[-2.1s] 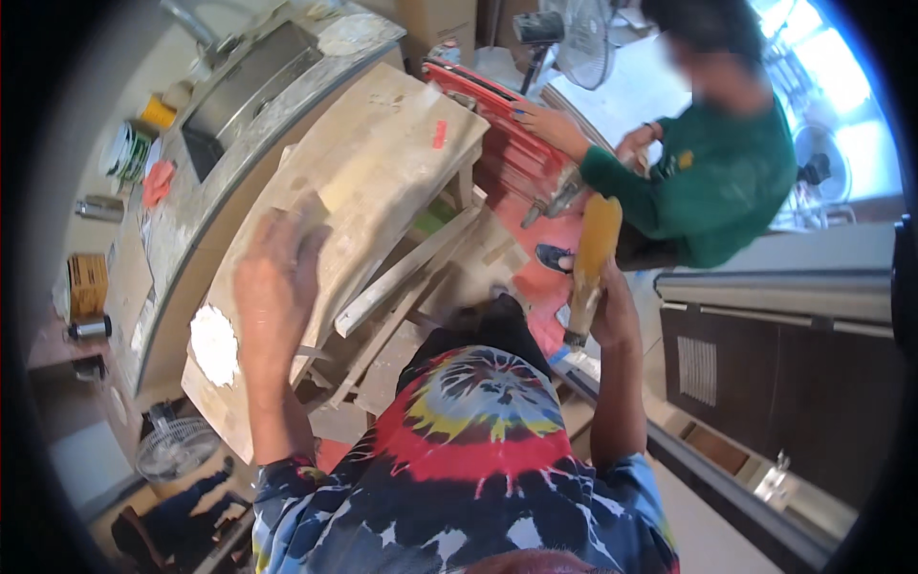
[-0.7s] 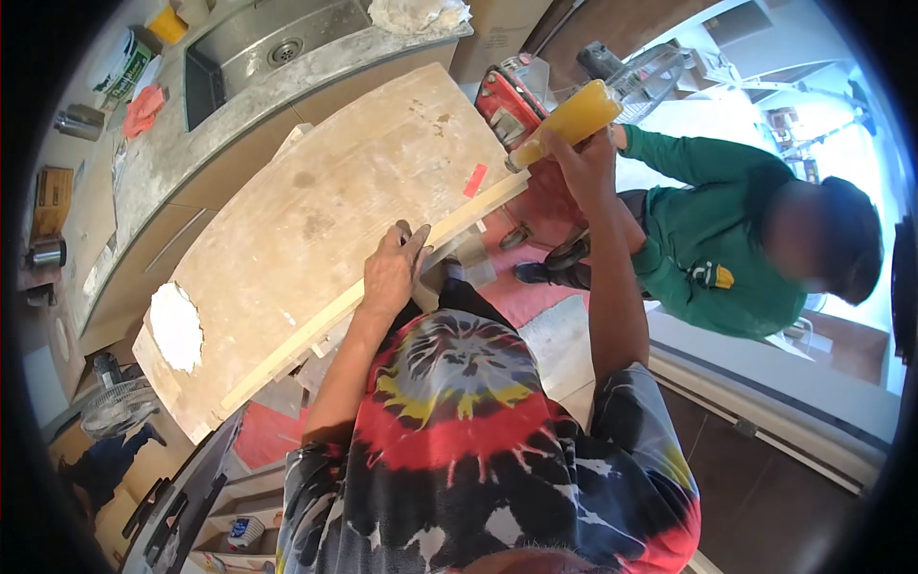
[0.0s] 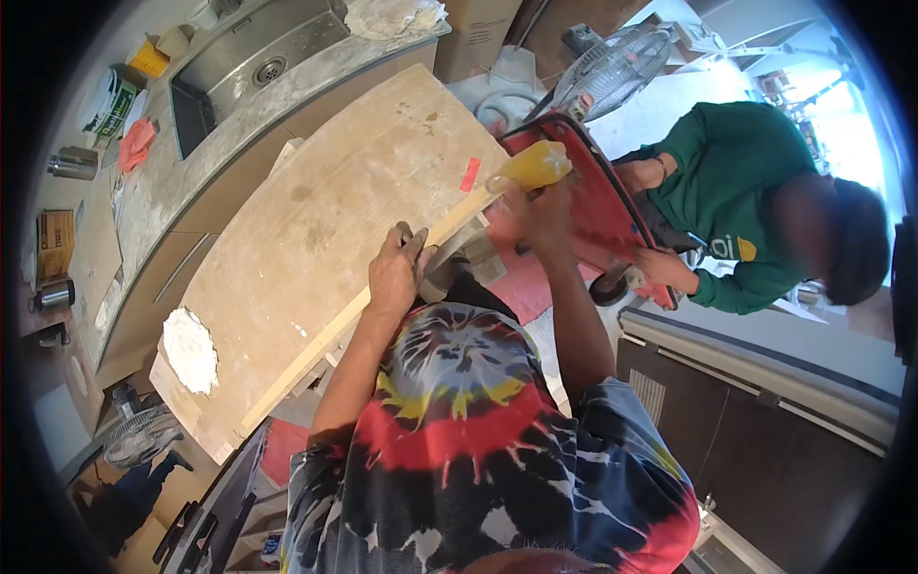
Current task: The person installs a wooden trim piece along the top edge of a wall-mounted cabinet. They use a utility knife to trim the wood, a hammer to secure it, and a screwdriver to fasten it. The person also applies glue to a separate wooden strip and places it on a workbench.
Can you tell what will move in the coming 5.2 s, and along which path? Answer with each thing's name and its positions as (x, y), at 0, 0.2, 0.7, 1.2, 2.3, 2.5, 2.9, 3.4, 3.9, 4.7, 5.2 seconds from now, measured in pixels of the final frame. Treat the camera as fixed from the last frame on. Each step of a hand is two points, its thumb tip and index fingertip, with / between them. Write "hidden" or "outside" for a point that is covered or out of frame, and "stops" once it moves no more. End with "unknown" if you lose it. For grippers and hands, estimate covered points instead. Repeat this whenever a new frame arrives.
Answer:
thin wooden strip: (384, 278) (383, 278) (386, 278) (385, 274) (390, 274) (389, 277) (379, 284) (375, 290) (417, 183) (473, 104) (548, 127)
bottle of yellow glue: (532, 168) (532, 168) (495, 190) (511, 180) (544, 159) (548, 145) (524, 164) (511, 173) (618, 118) (574, 44) (491, 28)
left hand: (433, 251)/(425, 232) (433, 252)/(426, 233) (433, 252)/(426, 233) (432, 253)/(423, 234) (427, 254)/(418, 237) (428, 254)/(419, 235) (404, 276)/(393, 256) (371, 306)/(363, 287) (407, 222)/(396, 199) (487, 123)/(468, 101) (555, 128)/(535, 126)
right hand: (509, 180)/(531, 159) (504, 187)/(526, 162) (481, 203)/(493, 178) (496, 195)/(514, 166) (516, 173)/(533, 154) (515, 165)/(534, 145) (500, 180)/(516, 159) (493, 187)/(507, 164) (627, 115)/(618, 109) (586, 38)/(565, 35) (500, 13)/(478, 23)

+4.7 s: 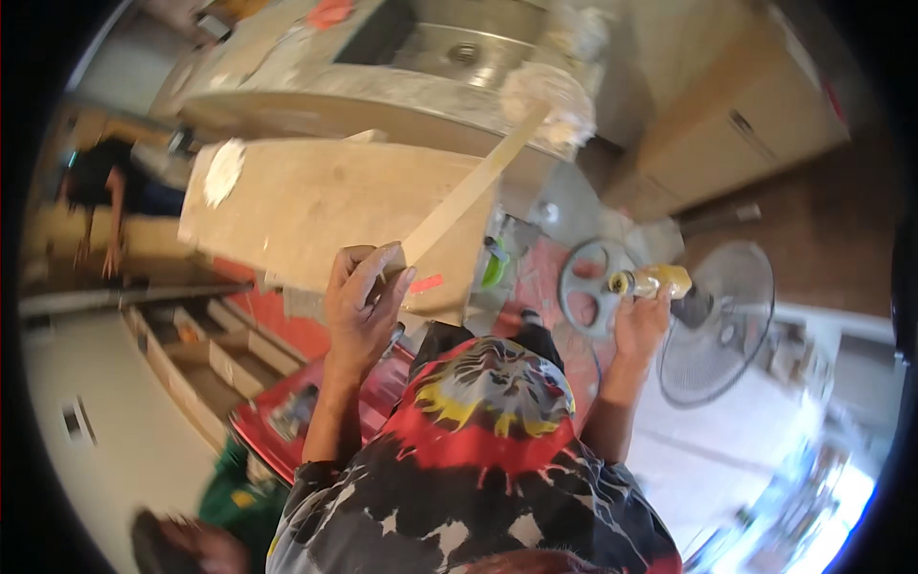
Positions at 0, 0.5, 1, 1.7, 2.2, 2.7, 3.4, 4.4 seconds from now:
thin wooden strip: (409, 251) (471, 323) (488, 357) (533, 323) (521, 295) (509, 294) (520, 300) (522, 302)
bottle of yellow glue: (653, 283) (612, 195) (586, 195) (629, 234) (658, 272) (651, 314) (584, 303) (585, 308)
left hand: (409, 273)/(398, 247) (481, 329)/(456, 312) (505, 370)/(476, 352) (534, 340)/(526, 320) (515, 308)/(527, 286) (492, 301)/(503, 287) (510, 309)/(520, 293) (510, 312)/(520, 295)
right hand: (669, 288)/(658, 266) (632, 191)/(608, 181) (601, 189)/(579, 183) (642, 233)/(626, 224) (671, 275)/(661, 262) (648, 309)/(656, 301) (559, 305)/(575, 296) (561, 310)/(585, 298)

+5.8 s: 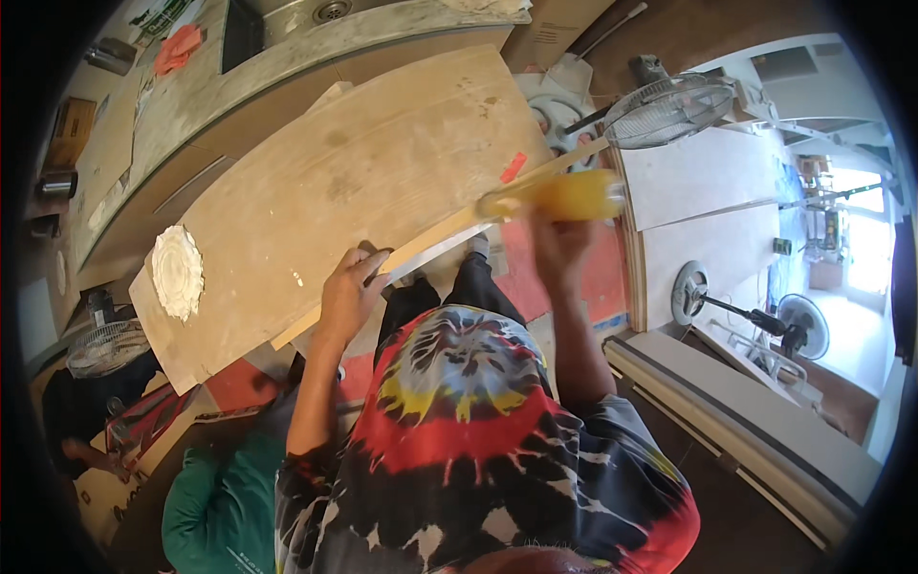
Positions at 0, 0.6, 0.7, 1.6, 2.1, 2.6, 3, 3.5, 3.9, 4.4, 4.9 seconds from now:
thin wooden strip: (445, 230) (457, 223) (465, 219) (455, 225) (450, 225) (458, 223) (466, 219) (457, 221) (469, 219) (459, 222) (476, 211)
bottle of yellow glue: (562, 198) (488, 213) (588, 174) (565, 179) (521, 181) (509, 200) (612, 185) (451, 232) (432, 244) (420, 251) (436, 231)
left hand: (388, 278)/(387, 253) (436, 248)/(434, 226) (438, 248)/(437, 226) (420, 259)/(420, 236) (394, 270)/(393, 248) (360, 287)/(354, 265) (379, 279)/(372, 257) (391, 272)/(387, 252) stops
right hand: (513, 212)/(528, 193) (469, 226)/(493, 201) (541, 184)/(563, 169) (526, 192)/(553, 168) (491, 198)/(513, 175) (487, 212)/(508, 185) (590, 179)/(602, 169) (439, 237)/(472, 206) (418, 256)/(441, 225) (413, 255)/(437, 226) (417, 246)/(446, 213)

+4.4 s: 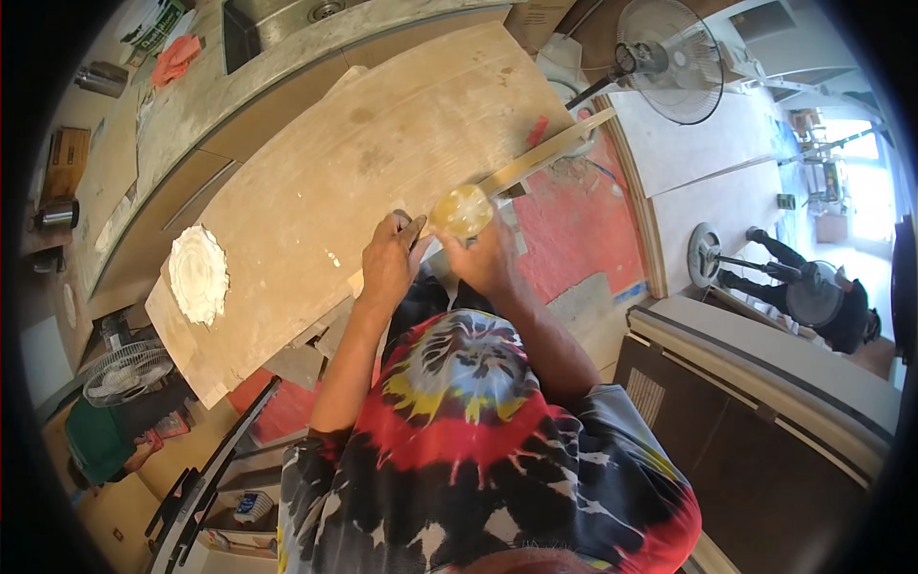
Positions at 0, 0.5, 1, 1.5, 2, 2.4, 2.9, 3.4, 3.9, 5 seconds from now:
thin wooden strip: (491, 185) (506, 172) (474, 195) (471, 196) (475, 217) (126, 52) (389, 347) (413, 202) (465, 173) (427, 198)
bottle of yellow glue: (462, 212) (473, 193) (429, 235) (520, 157) (640, 169) (686, 177) (646, 149) (679, 143) (667, 100) (594, 93)
left hand: (430, 242)/(422, 222) (427, 243)/(421, 223) (398, 264)/(392, 244) (396, 263)/(392, 243) (406, 301)/(403, 282) (305, 530)/(255, 499) (465, 312)/(443, 297) (515, 142)/(516, 145) (558, 121)/(564, 120) (432, 209)/(423, 190)
right hand: (455, 217)/(476, 185) (456, 209)/(482, 174) (424, 246)/(440, 207) (500, 165)/(531, 138) (639, 170)/(636, 153) (703, 182)/(689, 165) (663, 147)/(642, 134) (689, 141)/(673, 134) (674, 96)/(657, 92) (571, 103)/(576, 94)

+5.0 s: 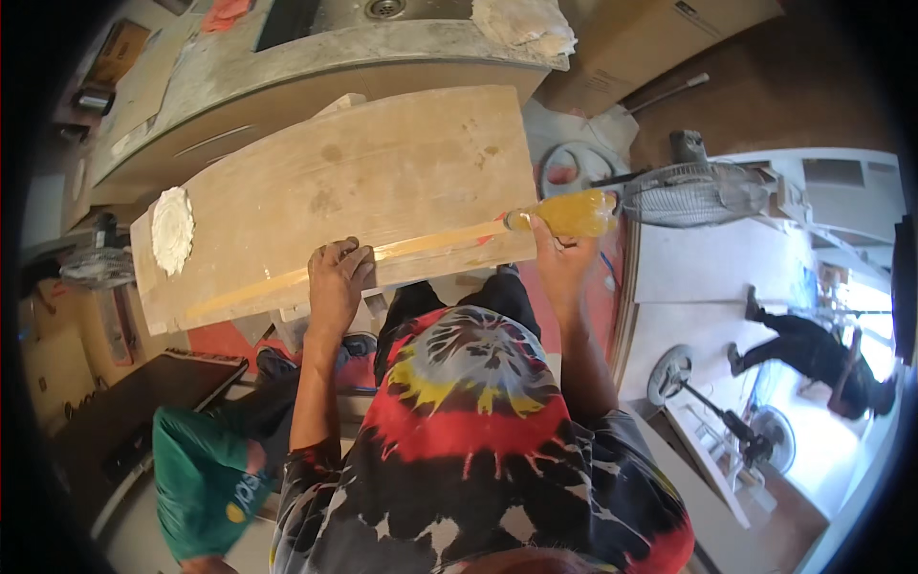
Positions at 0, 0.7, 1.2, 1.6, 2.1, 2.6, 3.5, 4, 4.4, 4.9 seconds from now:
thin wooden strip: (366, 258) (344, 261) (348, 260) (359, 257) (361, 259) (362, 259) (357, 259) (361, 260) (361, 261) (349, 266)
bottle of yellow glue: (568, 217) (554, 222) (578, 219) (600, 223) (602, 228) (570, 220) (487, 230) (474, 240) (510, 233) (634, 239)
right hand: (536, 220)/(549, 210) (514, 227)/(547, 205) (546, 218)/(572, 207) (568, 220)/(596, 211) (571, 225)/(594, 210) (554, 216)/(586, 198) (458, 242)/(478, 222) (456, 248)/(484, 225) (478, 244)/(507, 221) (617, 230)/(639, 227)

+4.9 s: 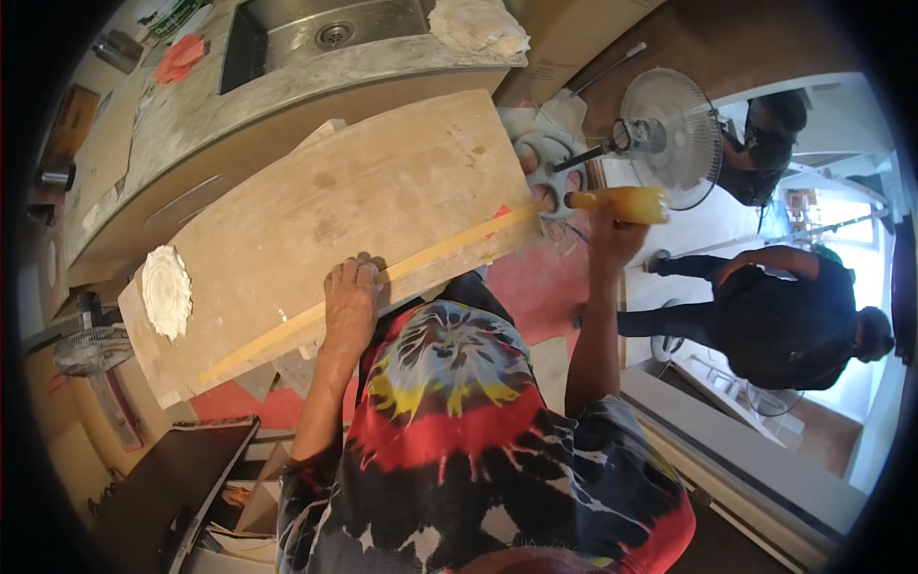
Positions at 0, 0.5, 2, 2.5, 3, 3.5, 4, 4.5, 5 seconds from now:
thin wooden strip: (376, 281) (352, 250) (275, 280) stops
bottle of yellow glue: (622, 205) (616, 213) (274, 399) (309, 404) (333, 397) (256, 369) (262, 157) (255, 161) (205, 531)
left hand: (377, 287)/(374, 269) (356, 260)/(356, 233) (377, 447)/(367, 445) (478, 422)/(481, 422) (502, 398)/(506, 395) (470, 441)/(474, 439) (436, 437)/(437, 435) (460, 424)/(464, 423) (412, 443)/(412, 441)
right hand: (606, 201)/(624, 195) (629, 210)/(614, 197) (263, 390)/(262, 396) (296, 405)/(301, 409) (315, 401)/(322, 403) (241, 355)/(241, 376) (261, 161)/(250, 186) (265, 167)/(257, 193) (228, 571)/outside

